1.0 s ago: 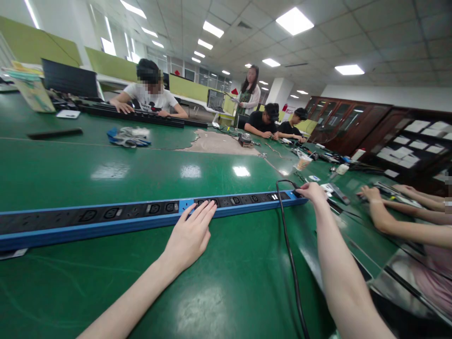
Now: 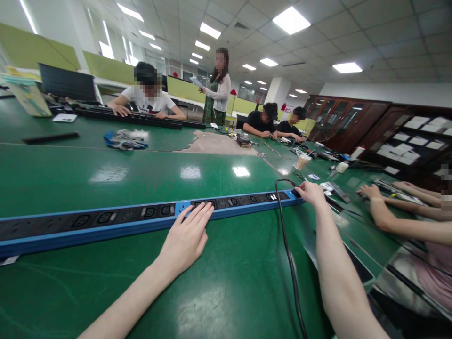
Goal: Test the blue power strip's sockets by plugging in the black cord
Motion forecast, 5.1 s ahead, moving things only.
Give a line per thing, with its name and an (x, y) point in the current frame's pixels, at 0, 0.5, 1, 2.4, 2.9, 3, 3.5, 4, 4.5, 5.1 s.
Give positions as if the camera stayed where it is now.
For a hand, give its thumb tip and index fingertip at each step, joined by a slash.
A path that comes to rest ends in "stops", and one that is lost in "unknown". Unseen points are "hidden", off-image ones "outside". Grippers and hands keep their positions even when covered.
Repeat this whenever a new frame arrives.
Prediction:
black power cord with plug: (287, 245) (287, 244) (287, 244) hidden (297, 238) (298, 238) (295, 241) stops

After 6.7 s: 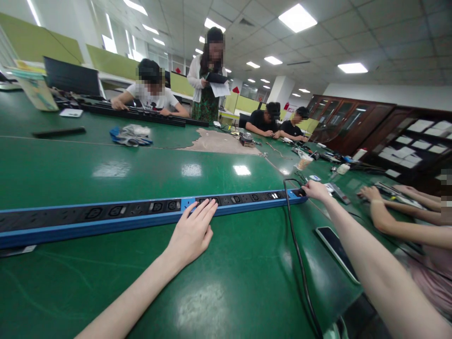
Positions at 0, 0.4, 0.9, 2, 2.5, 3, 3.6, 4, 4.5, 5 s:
black power cord with plug: (295, 242) (294, 243) (291, 237) (222, 285) (154, 282) (129, 294) (121, 299) (117, 289) (117, 287) (158, 271)
left hand: (208, 225)/(221, 205) (208, 226)/(221, 205) (207, 227)/(220, 206) (249, 223)/(256, 230) (185, 246)/(193, 237) (170, 259)/(178, 253) (166, 263)/(171, 250) (158, 265)/(165, 250) (142, 278)/(152, 261) (1, 253)/(64, 248)
right hand: (303, 187)/(307, 190) (304, 187)/(308, 189) (306, 187)/(310, 189) (265, 230)/(256, 213) unknown

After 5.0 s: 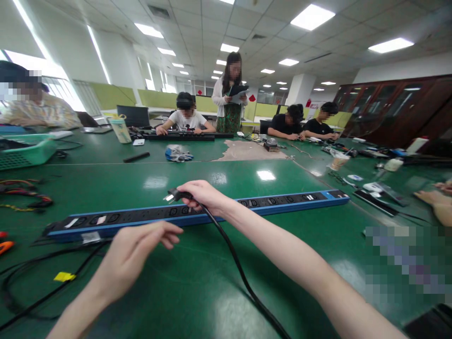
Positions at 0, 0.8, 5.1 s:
black power cord with plug: (232, 250) (160, 265) (147, 260)
left hand: (162, 226)/(179, 229) (108, 219)/(112, 209) (106, 220)/(113, 209)
right hand: (176, 189)/(177, 197) (117, 206)/(133, 208) (105, 177)/(125, 187)

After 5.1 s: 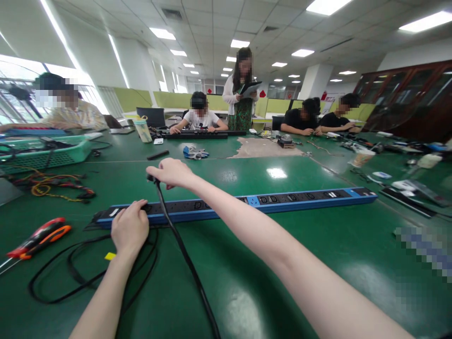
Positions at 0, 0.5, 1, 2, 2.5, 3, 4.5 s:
black power cord with plug: (182, 247) (204, 238) (246, 222) (224, 229) (222, 228) (219, 228) (217, 227)
right hand: (146, 171)/(160, 181) (179, 164)/(184, 170) (192, 142)/(187, 140) (169, 201)/(166, 205) (169, 202)/(166, 206) (173, 202)/(170, 205) (162, 204)/(163, 208)

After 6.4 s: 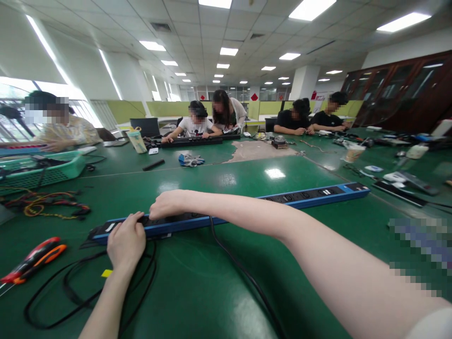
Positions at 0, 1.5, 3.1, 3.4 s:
black power cord with plug: (215, 235) (224, 235) stops
right hand: (159, 214)/(161, 218) (176, 212)/(175, 215) stops

